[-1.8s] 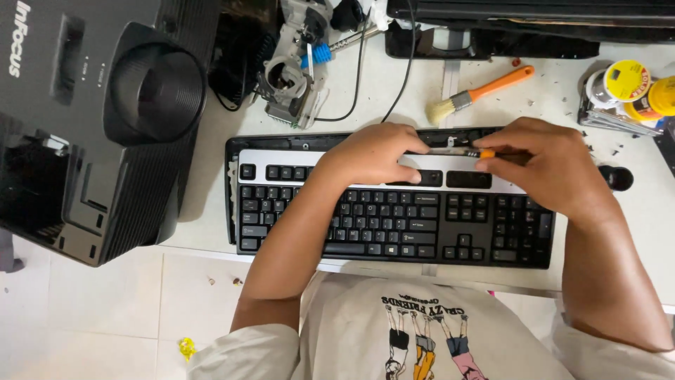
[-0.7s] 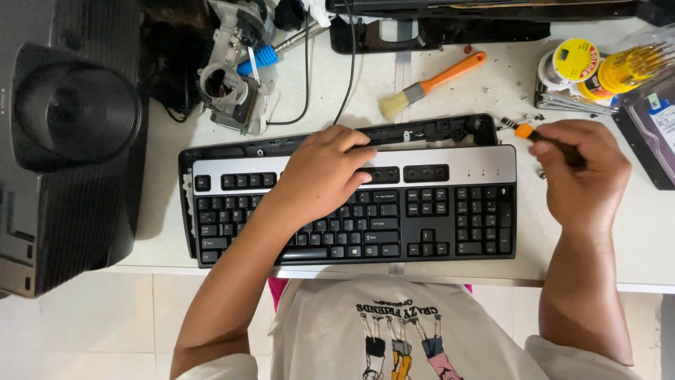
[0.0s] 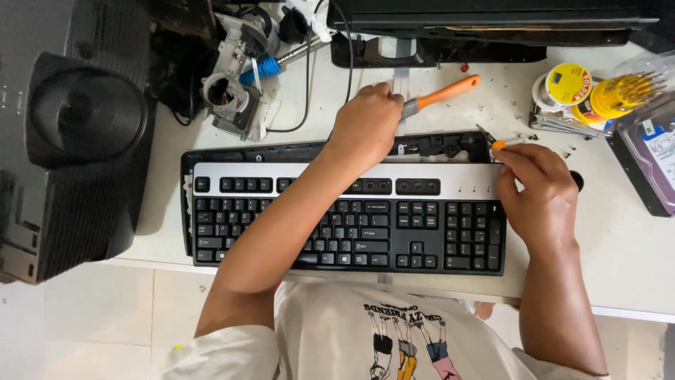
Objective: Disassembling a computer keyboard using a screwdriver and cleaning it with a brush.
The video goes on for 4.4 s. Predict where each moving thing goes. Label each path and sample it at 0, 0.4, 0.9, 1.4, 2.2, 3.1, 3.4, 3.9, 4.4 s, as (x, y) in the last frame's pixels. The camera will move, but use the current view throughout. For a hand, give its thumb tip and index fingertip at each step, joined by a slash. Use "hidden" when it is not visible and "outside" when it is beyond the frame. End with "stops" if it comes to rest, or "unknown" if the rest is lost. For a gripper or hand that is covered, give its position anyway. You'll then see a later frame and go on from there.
orange-handled paintbrush: (424, 101) (436, 161) (433, 171) (448, 166) (440, 179) (436, 179) (441, 177) (467, 175) (405, 179)
left hand: (376, 123)/(389, 119) (375, 157)/(389, 148) (363, 158)/(371, 141) (365, 158)/(373, 149) (375, 165)/(375, 157) (372, 171)/(373, 163) (375, 168)/(377, 161) (363, 152)/(372, 142) (360, 155)/(371, 146)
right hand: (514, 164)/(498, 152) (460, 186)/(489, 131) (459, 172)/(465, 138) (482, 159)/(483, 128) (459, 174)/(459, 146) (448, 171)/(450, 149) (455, 168)/(456, 147) (502, 175)/(492, 145) (398, 194)/(411, 176)

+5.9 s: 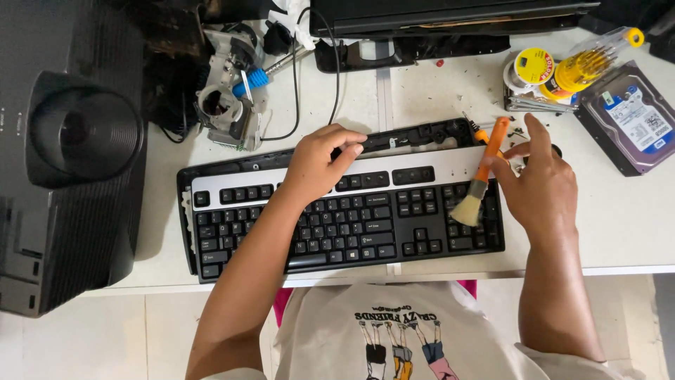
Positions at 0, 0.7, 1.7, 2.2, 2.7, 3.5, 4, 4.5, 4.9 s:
orange-handled paintbrush: (482, 174) (478, 157) stops
black keycap: hidden (458, 126) (422, 174) (419, 177) (423, 177) stops
black keycap: hidden hidden hidden hidden hidden hidden (440, 131) (431, 150) (422, 165)
right hand: (493, 155)/(532, 115) (460, 136)/(455, 121) (452, 178)/(426, 175) (434, 177)/(437, 187) (431, 170)/(438, 181) (437, 162)/(431, 159) (448, 134)/(439, 125) (437, 165)/(429, 141) (421, 174)/(422, 157)

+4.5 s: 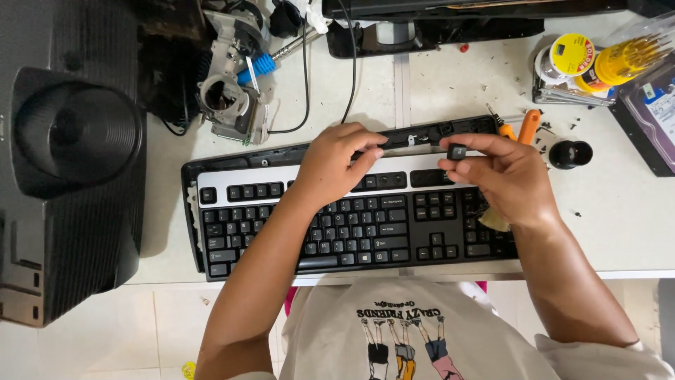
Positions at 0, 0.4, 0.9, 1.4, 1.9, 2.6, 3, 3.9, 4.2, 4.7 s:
black keycap: (457, 152) (447, 169) (433, 175) stops
black keycap: hidden hidden hidden hidden hidden hidden hidden hidden (448, 133) (451, 150)
right hand: (461, 168)/(454, 141) (443, 177)/(445, 159) (440, 176)/(439, 180) (437, 174)/(436, 177) (440, 176)/(434, 180) (430, 175)/(425, 174) (439, 179)/(438, 183) (471, 118)/(462, 109) (452, 134)/(445, 122) (463, 150)/(445, 137)

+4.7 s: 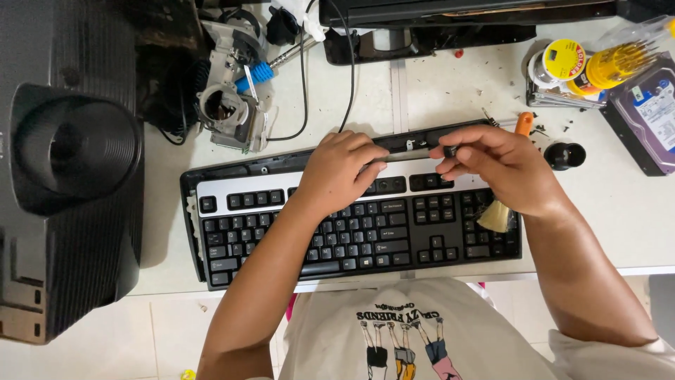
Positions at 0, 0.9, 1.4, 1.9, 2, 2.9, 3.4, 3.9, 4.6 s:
black keycap: (450, 152) (417, 182) (413, 182) (413, 180) stops
black keycap: hidden hidden hidden hidden hidden hidden hidden (487, 137) (439, 173)
right hand: (462, 152)/(444, 139) (419, 183)/(416, 175) (422, 182)/(417, 182) (417, 183)/(419, 182) (421, 185)/(422, 181) (505, 119)/(490, 113) (517, 125)/(505, 113) (489, 131)/(483, 125) (436, 182)/(438, 165)

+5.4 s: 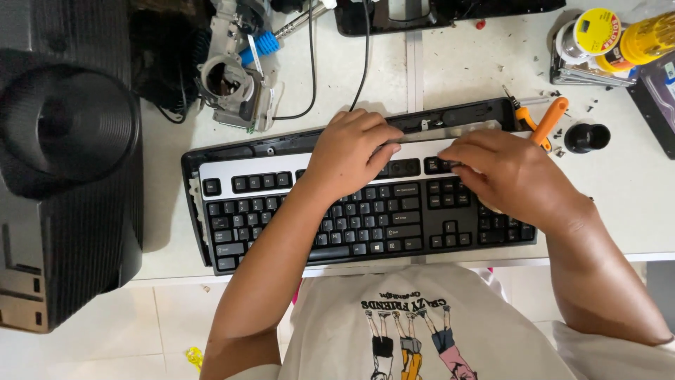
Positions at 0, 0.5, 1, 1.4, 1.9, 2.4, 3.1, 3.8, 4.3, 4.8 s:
black and silver keyboard top panel: (366, 203) (369, 202) (366, 198) (367, 202) (371, 203) (372, 200) (372, 198) (384, 197) (378, 211) (377, 212)
black keycap: (447, 165) (407, 166) (409, 164) (409, 167) stops
left hand: (397, 146)/(401, 138) (399, 144)/(397, 139) (400, 143)/(398, 137) (398, 142)/(400, 137) (395, 136)/(399, 133) (385, 119)/(397, 114) (390, 133)/(396, 125) (416, 150)/(386, 149) (415, 164)/(390, 156) (410, 162)/(388, 157)
right hand: (457, 167)/(442, 154) (412, 169)/(416, 172) (416, 161)/(421, 173) (414, 171)/(411, 179) (435, 179)/(427, 178) (408, 171)/(430, 157) (493, 152)/(495, 122) (518, 207)/(537, 187) (537, 184)/(548, 179) (519, 125)/(512, 122)

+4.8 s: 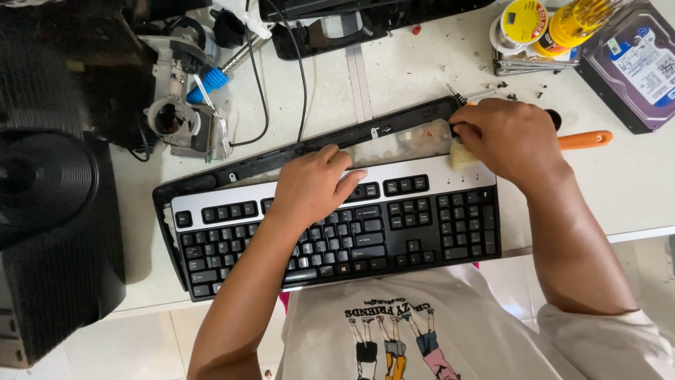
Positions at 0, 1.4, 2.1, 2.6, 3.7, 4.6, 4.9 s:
black and silver keyboard top panel: (337, 224) (331, 206) (326, 209) stops
black keycap: (455, 128) (386, 161) (412, 146) (345, 174) (341, 174) hidden hidden
left hand: (361, 173)/(343, 170) (341, 147)/(331, 150) (344, 149)/(331, 150) (336, 148)/(330, 150) (339, 140)/(328, 150) (344, 176)/(342, 145) (349, 175)/(334, 144)
right hand: (465, 123)/(459, 121) (397, 155)/(390, 150) (412, 146)/(418, 147) (345, 183)/(345, 169) (348, 173)/(344, 167) (349, 173)/(346, 170) (358, 165)/(360, 168)

